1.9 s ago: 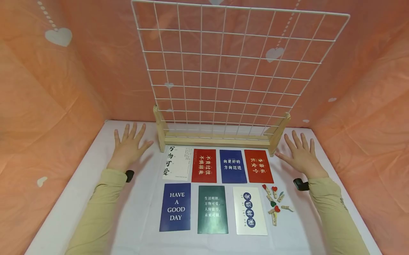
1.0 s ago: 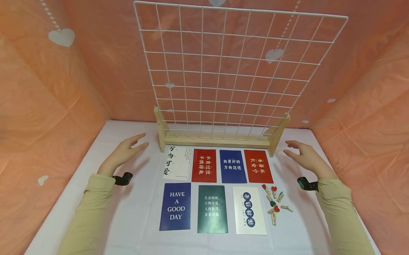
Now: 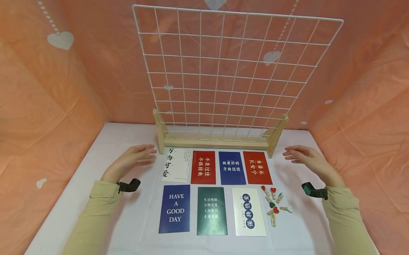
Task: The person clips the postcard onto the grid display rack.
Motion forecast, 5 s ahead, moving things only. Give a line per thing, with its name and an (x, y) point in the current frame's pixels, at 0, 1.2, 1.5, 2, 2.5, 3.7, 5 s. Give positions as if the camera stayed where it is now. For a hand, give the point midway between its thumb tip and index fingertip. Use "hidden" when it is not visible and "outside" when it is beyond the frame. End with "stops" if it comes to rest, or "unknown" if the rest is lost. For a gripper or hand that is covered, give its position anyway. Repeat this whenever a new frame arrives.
white postcard with green calligraphy: (177, 164) (177, 164) (177, 164) (177, 164) (177, 165) (177, 165) (173, 155)
left hand: (149, 149) (160, 156) (162, 157) (165, 158) (167, 158) (166, 161) (163, 150)
right hand: (285, 151) (278, 177) (277, 178) (276, 179) (276, 179) (276, 179) (270, 188)

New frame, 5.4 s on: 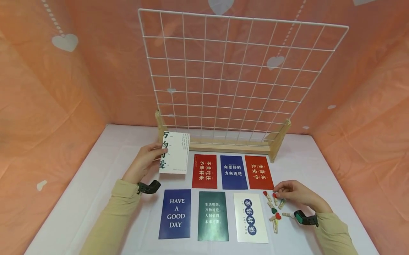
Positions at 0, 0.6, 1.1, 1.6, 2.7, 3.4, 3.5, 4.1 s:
white postcard with green calligraphy: (175, 152) (175, 146) (174, 142) (173, 139) (172, 123) (173, 112) (173, 109) (172, 98)
wooden clip with red heart: (275, 198) (275, 198) (275, 198) (277, 195) (257, 152) (226, 132) (223, 130) (212, 102)
left hand: (164, 148) (162, 142) (161, 139) (160, 136) (157, 121) (157, 110) (157, 107) (155, 96)
right hand: (272, 194) (272, 196) (272, 196) (275, 193) (254, 152) (224, 130) (221, 126) (210, 99)

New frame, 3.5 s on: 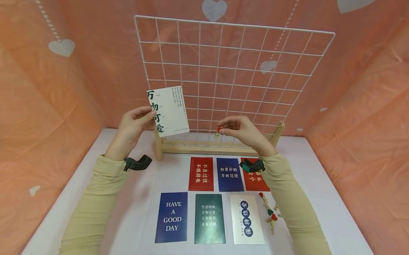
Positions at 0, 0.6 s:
white postcard with green calligraphy: (169, 112) (167, 101)
wooden clip with red heart: (219, 132) (207, 105)
left hand: (153, 110) (151, 99)
right hand: (216, 129) (205, 102)

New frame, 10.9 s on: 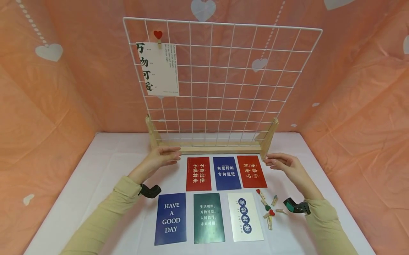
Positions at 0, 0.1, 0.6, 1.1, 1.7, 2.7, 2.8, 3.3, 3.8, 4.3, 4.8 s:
red postcard reading 不负过往 不惧将来: (199, 174) (199, 174) (199, 174) (199, 174) (199, 174) (199, 174) (198, 174) (199, 175) (197, 171) (197, 167) (197, 163)
wooden clip with red heart: (260, 194) (260, 194) (260, 194) (260, 194) (260, 194) (260, 193) (260, 193) (260, 192) (261, 191) (262, 187) (261, 181)
left hand: (176, 153) (177, 154) (179, 160) (183, 161) (185, 159) (186, 158) (187, 158) (186, 159) (184, 156) (184, 150) (183, 146)
right hand: (267, 159) (269, 161) (272, 176) (265, 189) (261, 193) (258, 194) (258, 193) (256, 192) (256, 191) (257, 187) (257, 180)

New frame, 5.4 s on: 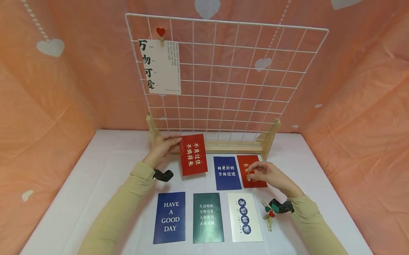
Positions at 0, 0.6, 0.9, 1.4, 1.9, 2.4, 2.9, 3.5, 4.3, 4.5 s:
red postcard reading 不负过往 不惧将来: (194, 154) (188, 152) (190, 151) (194, 149) (197, 147) (199, 146) (201, 142) (203, 133) (206, 124) (206, 121)
wooden clip with red heart: (250, 176) (244, 172) (242, 170) (240, 165) (240, 161) (239, 153) (239, 139) (235, 128) (233, 116) (232, 112)
left hand: (177, 137) (173, 134) (175, 133) (178, 131) (181, 128) (182, 126) (184, 122) (187, 113) (189, 104) (189, 101)
right hand: (246, 173) (242, 172) (240, 169) (238, 164) (236, 161) (237, 153) (236, 138) (233, 126) (231, 115) (230, 112)

